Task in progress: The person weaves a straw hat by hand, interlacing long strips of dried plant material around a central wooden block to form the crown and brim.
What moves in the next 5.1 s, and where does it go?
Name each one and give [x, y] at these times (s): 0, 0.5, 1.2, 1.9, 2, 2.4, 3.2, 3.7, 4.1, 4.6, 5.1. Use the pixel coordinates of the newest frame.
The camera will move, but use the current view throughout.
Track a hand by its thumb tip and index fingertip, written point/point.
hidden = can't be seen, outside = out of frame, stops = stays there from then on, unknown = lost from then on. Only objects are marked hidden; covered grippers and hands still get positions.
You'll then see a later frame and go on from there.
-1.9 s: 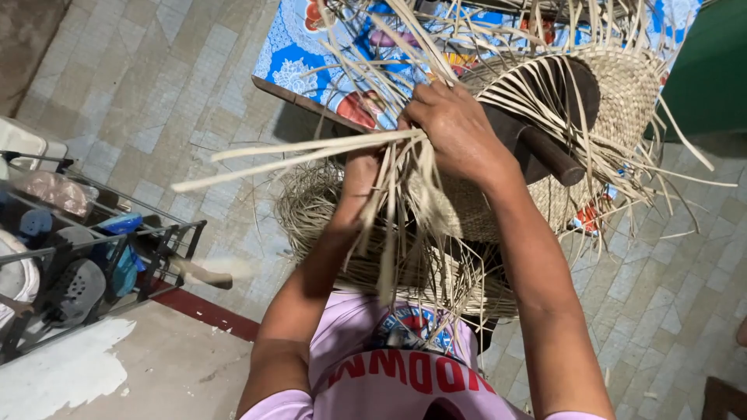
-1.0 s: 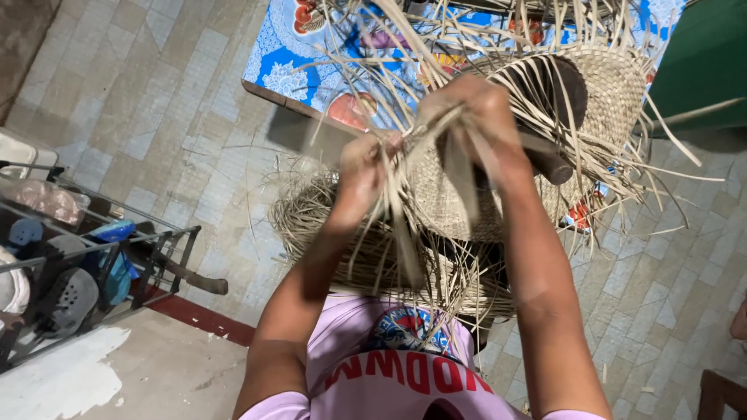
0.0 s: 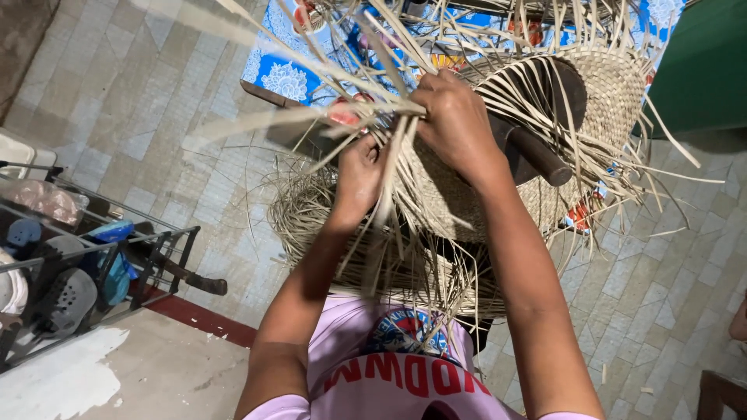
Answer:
left hand: [399, 142]/[397, 125] [400, 136]/[397, 153] [402, 136]/[395, 159] [397, 140]/[385, 157] [389, 149]/[374, 158] [408, 131]/[396, 142] [408, 134]/[416, 122] [405, 133]/[410, 127] [411, 129]/[414, 127] [412, 126]/[406, 128] [413, 123]/[414, 120]
right hand: [403, 114]/[406, 112] [409, 140]/[422, 131] [403, 113]/[409, 111] [417, 138]/[414, 122] [411, 119]/[412, 102] [447, 107]/[438, 100] [429, 134]/[426, 124] [424, 145]/[429, 143] [408, 106]/[415, 94] [432, 111]/[434, 98] [439, 98]/[437, 102]

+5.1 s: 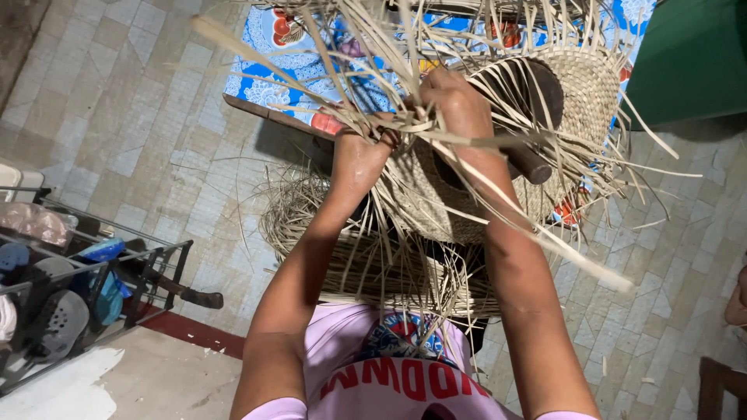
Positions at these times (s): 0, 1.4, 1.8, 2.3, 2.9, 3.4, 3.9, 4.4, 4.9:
left hand: [395, 129]/[396, 126] [398, 136]/[405, 124] [404, 135]/[402, 125] [392, 124]/[397, 122] [395, 116]/[396, 119] [394, 130]/[397, 124] [401, 114]/[396, 125] [397, 123]/[409, 122] [405, 120]/[395, 120]
right hand: [418, 104]/[417, 108] [418, 138]/[414, 127] [411, 102]/[418, 93] [431, 127]/[415, 117] [419, 145]/[421, 144] [415, 79]/[419, 76] [425, 119]/[424, 115] [428, 88]/[437, 87] [431, 130]/[437, 131]

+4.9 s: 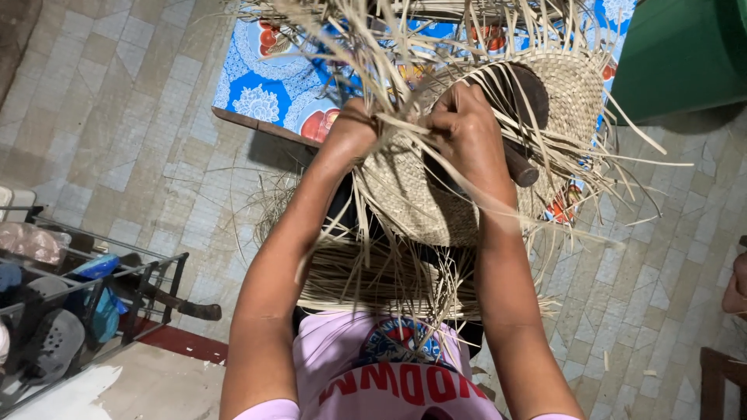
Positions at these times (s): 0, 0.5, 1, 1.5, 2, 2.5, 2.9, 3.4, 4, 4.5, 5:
left hand: [393, 127]/[384, 126] [412, 115]/[404, 121] [415, 106]/[408, 116] [419, 108]/[411, 110] [416, 112]/[415, 112] [416, 113]/[411, 115] [417, 104]/[418, 97] [412, 115]/[413, 104] [411, 121]/[406, 117] [409, 113]/[411, 111] [415, 107]/[406, 111]
right hand: [418, 136]/[424, 137] [435, 96]/[432, 87] [420, 97]/[420, 95] [429, 116]/[426, 113] [430, 88]/[430, 82] [432, 66]/[445, 59] [432, 99]/[432, 96] [421, 102]/[423, 103] [424, 100]/[418, 95] [442, 82]/[433, 84] [424, 120]/[426, 120]

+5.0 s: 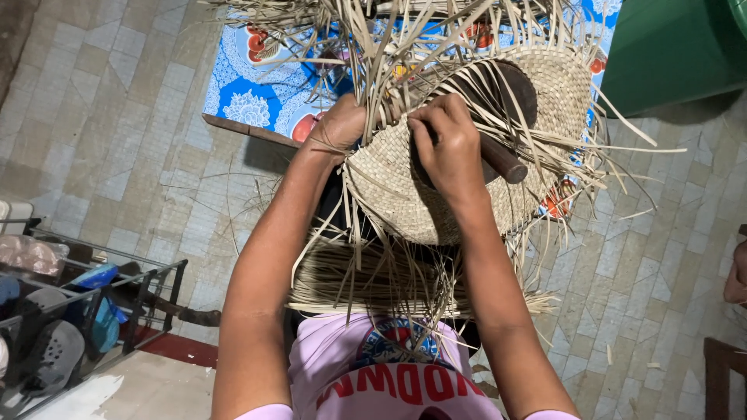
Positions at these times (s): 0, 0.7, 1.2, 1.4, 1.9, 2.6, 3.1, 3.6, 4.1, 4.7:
right hand: [411, 120]/[413, 120] [413, 124]/[413, 127] [414, 126]/[414, 128] [416, 126]/[415, 129] [420, 140]/[413, 133] [397, 117]/[403, 101] [414, 208]/[405, 211] [433, 127]/[416, 118] [416, 99]/[411, 96] [409, 91]/[414, 91]

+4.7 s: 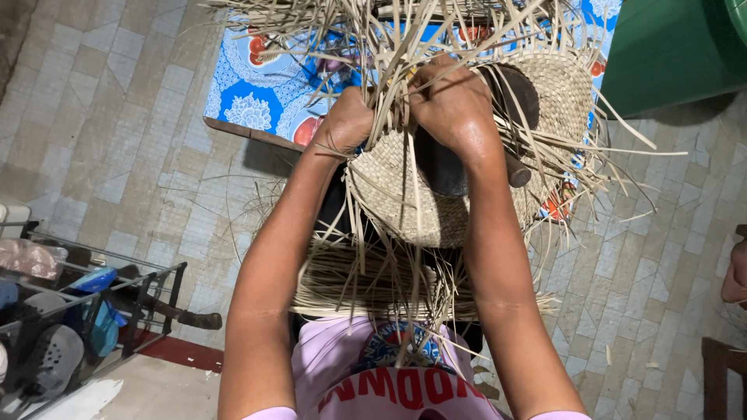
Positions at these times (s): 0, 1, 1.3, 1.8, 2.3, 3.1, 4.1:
left hand: [403, 109]/[392, 117] [402, 104]/[398, 114] [401, 112]/[402, 115] [403, 109]/[396, 108] [418, 116]/[406, 114] [415, 102]/[411, 116] [397, 96]/[389, 109]
right hand: [410, 92]/[415, 92] [419, 84]/[419, 86] [427, 85]/[427, 82] [441, 216]/[441, 212] [441, 135]/[431, 130] [433, 32]/[436, 39] [388, 165]/[379, 167]

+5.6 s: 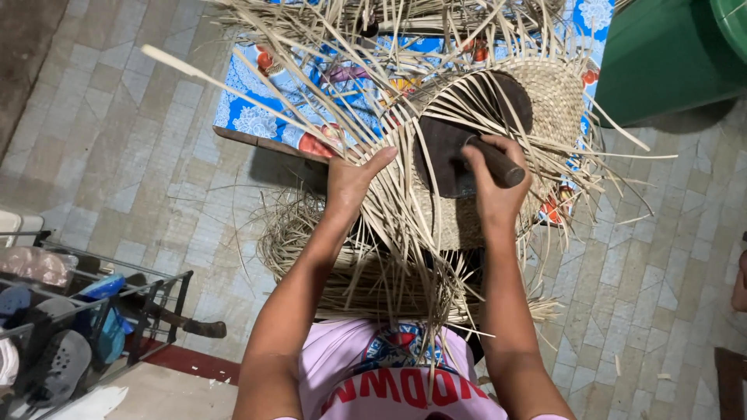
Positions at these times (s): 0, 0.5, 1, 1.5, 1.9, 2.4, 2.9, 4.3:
partly woven straw hat: [470, 152] [487, 157] [489, 145] [486, 141] [476, 144] [474, 145] stops
dark wooden block with handle: [473, 133] [478, 151] [469, 140] stops
left hand: [394, 162]/[377, 162] [406, 237]/[395, 211] [400, 191]/[387, 192] [398, 188]/[380, 181] [369, 169]/[369, 160] [354, 132]/[359, 140] [405, 141]/[373, 144] [395, 135]/[387, 136]
right hand: [464, 152]/[485, 140] [488, 170]/[497, 169] [467, 159]/[473, 158] [438, 219]/[460, 195] [381, 251]/[401, 177] [394, 252]/[415, 190] [416, 235]/[417, 193] [321, 242]/[318, 245]

